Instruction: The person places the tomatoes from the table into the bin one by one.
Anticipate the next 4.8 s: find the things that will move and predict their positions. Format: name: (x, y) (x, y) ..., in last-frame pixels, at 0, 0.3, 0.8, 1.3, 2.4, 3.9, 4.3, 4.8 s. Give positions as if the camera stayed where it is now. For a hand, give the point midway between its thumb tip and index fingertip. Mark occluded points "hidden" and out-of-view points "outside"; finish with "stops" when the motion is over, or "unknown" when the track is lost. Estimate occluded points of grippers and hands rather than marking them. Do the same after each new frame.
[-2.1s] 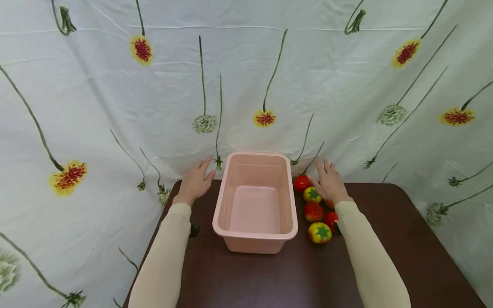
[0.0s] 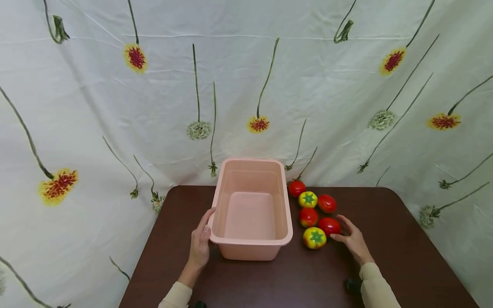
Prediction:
red and yellow tomato: (329, 227) (329, 227) (329, 226) (326, 220) (303, 184) (266, 178) (234, 232) (234, 232)
right hand: (324, 222) (325, 224) (322, 224) (321, 218) (299, 183) (265, 176) stops

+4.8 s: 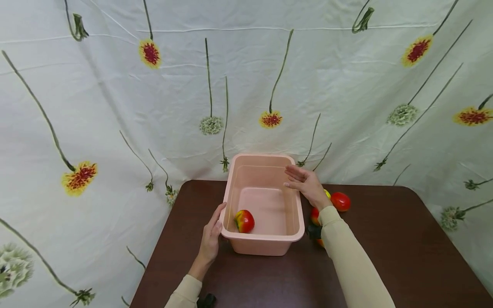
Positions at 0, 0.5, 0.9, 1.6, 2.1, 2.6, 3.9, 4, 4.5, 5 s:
red and yellow tomato: (316, 216) (316, 216) (316, 216) (316, 216) (319, 214) (318, 213) (316, 195) (317, 193) (317, 183) (313, 177)
right hand: (277, 174) (291, 175) (310, 191) (316, 207) (314, 211) (312, 210) (311, 193) (310, 190) (311, 181) (308, 174)

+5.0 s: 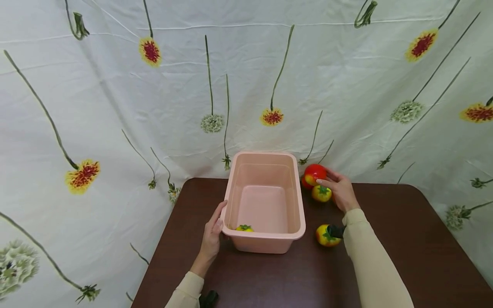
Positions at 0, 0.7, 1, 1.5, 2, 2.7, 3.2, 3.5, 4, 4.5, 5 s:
red and yellow tomato: (315, 175) (305, 166) (299, 166) (286, 166) (280, 170) (280, 171) (270, 222) stops
right hand: (310, 172) (300, 163) (293, 162) (280, 163) (273, 165) (274, 166) (276, 166) (281, 165) (310, 170) (327, 180) (343, 192)

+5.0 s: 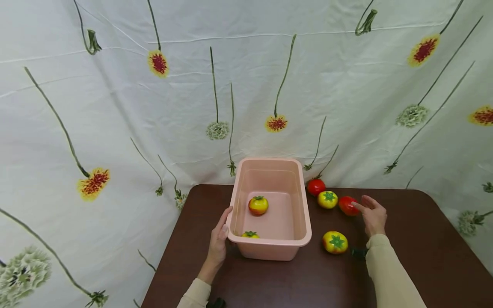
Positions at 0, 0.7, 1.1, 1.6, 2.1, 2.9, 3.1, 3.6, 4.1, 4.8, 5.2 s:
red and yellow tomato: (349, 205) (347, 204) (344, 204) (344, 204) (344, 201) (337, 190) (334, 187) (326, 179) (316, 173) (306, 166) (298, 161)
right hand: (349, 197) (345, 206) (341, 204) (341, 204) (343, 202) (336, 190) (335, 187) (328, 180) (322, 173) (312, 165) (306, 160)

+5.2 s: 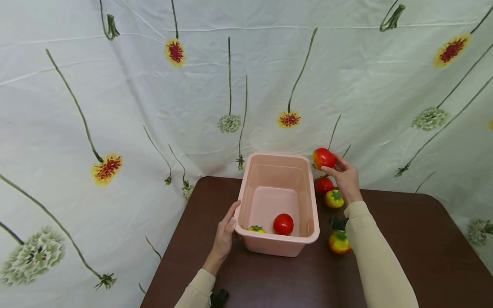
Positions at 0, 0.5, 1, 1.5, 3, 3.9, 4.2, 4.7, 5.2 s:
red and yellow tomato: (324, 159) (315, 159) (304, 160) (269, 191) stops
red and yellow tomato: (334, 198) (334, 198) (334, 198) (334, 198) (334, 198) (334, 198) (333, 198) (333, 191) (326, 176)
right hand: (317, 159) (309, 158) (300, 160) (298, 160) (331, 186) (329, 197) (329, 197) (328, 190) (323, 176)

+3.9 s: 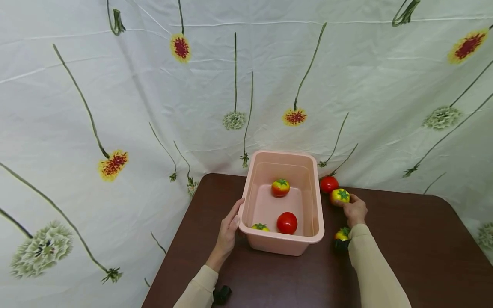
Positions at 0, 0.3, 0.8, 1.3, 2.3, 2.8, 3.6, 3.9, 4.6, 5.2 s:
red and yellow tomato: (340, 198) (339, 198) (339, 191) (332, 176) (325, 163) (317, 160) (290, 190) stops
right hand: (334, 196) (335, 197) (334, 190) (329, 175) (321, 160) (311, 156) (305, 158) (310, 159) (319, 173) (324, 184)

